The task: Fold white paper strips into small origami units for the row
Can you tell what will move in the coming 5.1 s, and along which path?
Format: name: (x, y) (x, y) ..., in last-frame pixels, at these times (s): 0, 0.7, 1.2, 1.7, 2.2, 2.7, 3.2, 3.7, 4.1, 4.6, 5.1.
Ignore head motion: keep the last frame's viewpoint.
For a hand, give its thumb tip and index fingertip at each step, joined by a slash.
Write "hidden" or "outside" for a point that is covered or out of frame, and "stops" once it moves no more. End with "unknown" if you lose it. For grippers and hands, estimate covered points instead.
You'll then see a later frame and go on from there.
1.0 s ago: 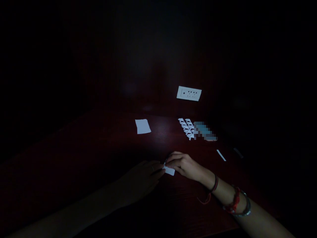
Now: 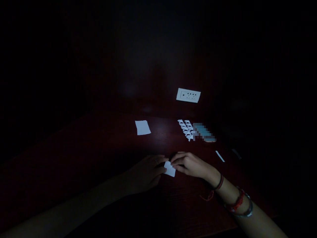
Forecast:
small folded white paper: (169, 169) (168, 168) (168, 168) (169, 167) (168, 168) (170, 168) (167, 173) (165, 166) (160, 159) (159, 160) (163, 161)
left hand: (160, 176)/(169, 171) (158, 175)/(166, 171) (153, 175)/(165, 171) (158, 167)/(163, 163) (161, 169)/(161, 165) (160, 162)/(161, 161) (160, 164)/(161, 164) (160, 160)/(164, 162) (152, 154)/(154, 157) (153, 156)/(156, 159) (157, 157)/(161, 159)
right hand: (175, 168)/(170, 168) (175, 168)/(171, 166) (177, 160)/(172, 161) (171, 164)/(168, 158) (171, 165)/(169, 161) (171, 161)/(170, 157) (167, 166)/(167, 165) (167, 164)/(164, 164) (180, 150)/(178, 151) (173, 155)/(172, 156) (169, 160)/(166, 161)

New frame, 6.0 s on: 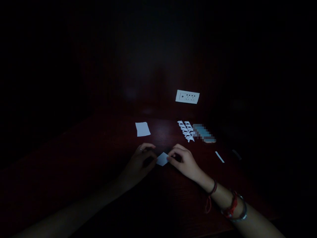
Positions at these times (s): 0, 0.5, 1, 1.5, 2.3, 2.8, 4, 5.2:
small folded white paper: (162, 159) (164, 162) (164, 163) (165, 162) (162, 167) (161, 170) (164, 164) (164, 167)
left hand: (155, 159)/(158, 161) (155, 160)/(158, 162) (156, 160)/(157, 162) (155, 161)/(156, 163) (159, 168)/(160, 162) (157, 163)/(159, 165) (162, 171)/(160, 160) (162, 166)/(164, 153)
right hand: (169, 157)/(168, 158) (171, 156)/(170, 160) (168, 158)/(165, 153) (169, 157)/(165, 150) (167, 167)/(163, 156) (168, 166)/(165, 162) (171, 162)/(169, 148) (168, 166)/(163, 161)

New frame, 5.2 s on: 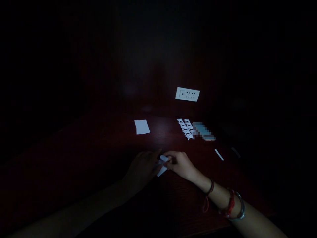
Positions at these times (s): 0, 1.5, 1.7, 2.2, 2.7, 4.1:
small folded white paper: (162, 165) (161, 167) (162, 161) (161, 157) (161, 157) (162, 160)
left hand: (160, 164)/(162, 151) (159, 163)/(158, 163) (158, 158)/(158, 157) (159, 157)/(162, 155) (158, 157)/(162, 157) (158, 158)/(162, 158)
right hand: (166, 164)/(161, 159) (165, 163)/(163, 160) (167, 159)/(163, 155) (166, 157)/(163, 156) stops

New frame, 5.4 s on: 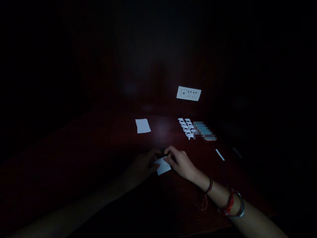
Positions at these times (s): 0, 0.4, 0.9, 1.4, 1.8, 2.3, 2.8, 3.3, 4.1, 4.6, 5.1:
left hand: (159, 164)/(162, 154) (157, 169)/(162, 168) (149, 177)/(163, 170) (150, 186)/(162, 172) (152, 184)/(163, 171) (148, 183)/(162, 174) (146, 180)/(161, 173) (149, 175)/(161, 168) (151, 178)/(163, 172) stops
right hand: (166, 159)/(164, 156) (165, 166)/(162, 165) (172, 170)/(163, 170) (171, 175)/(162, 169) (170, 177)/(164, 172) (170, 176)/(164, 173) (170, 175)/(165, 172) (169, 173)/(164, 171) (170, 165)/(170, 167) (168, 165)/(169, 166) (169, 165)/(165, 166)

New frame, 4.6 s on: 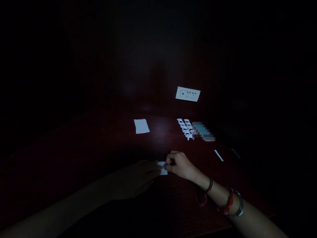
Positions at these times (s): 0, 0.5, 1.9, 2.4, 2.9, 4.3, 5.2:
left hand: (150, 181)/(163, 171) (150, 179)/(163, 172) (149, 177)/(162, 173) stops
right hand: (167, 166)/(168, 167) (169, 166)/(165, 167) (171, 164)/(163, 162) (167, 165)/(162, 161) (167, 165)/(164, 161) (165, 166)/(165, 164) (169, 171)/(163, 174)

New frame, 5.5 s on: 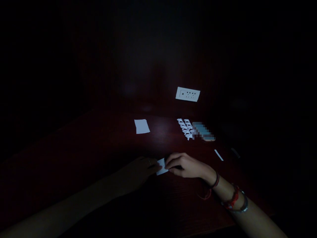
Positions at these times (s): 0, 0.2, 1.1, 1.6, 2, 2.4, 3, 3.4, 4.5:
right hand: (172, 170)/(165, 171) (172, 170)/(163, 168) (173, 166)/(166, 162) (170, 165)/(165, 165) (168, 161)/(165, 163) (171, 174)/(166, 170) (168, 160)/(168, 163) (167, 159)/(168, 161) (173, 166)/(170, 169)

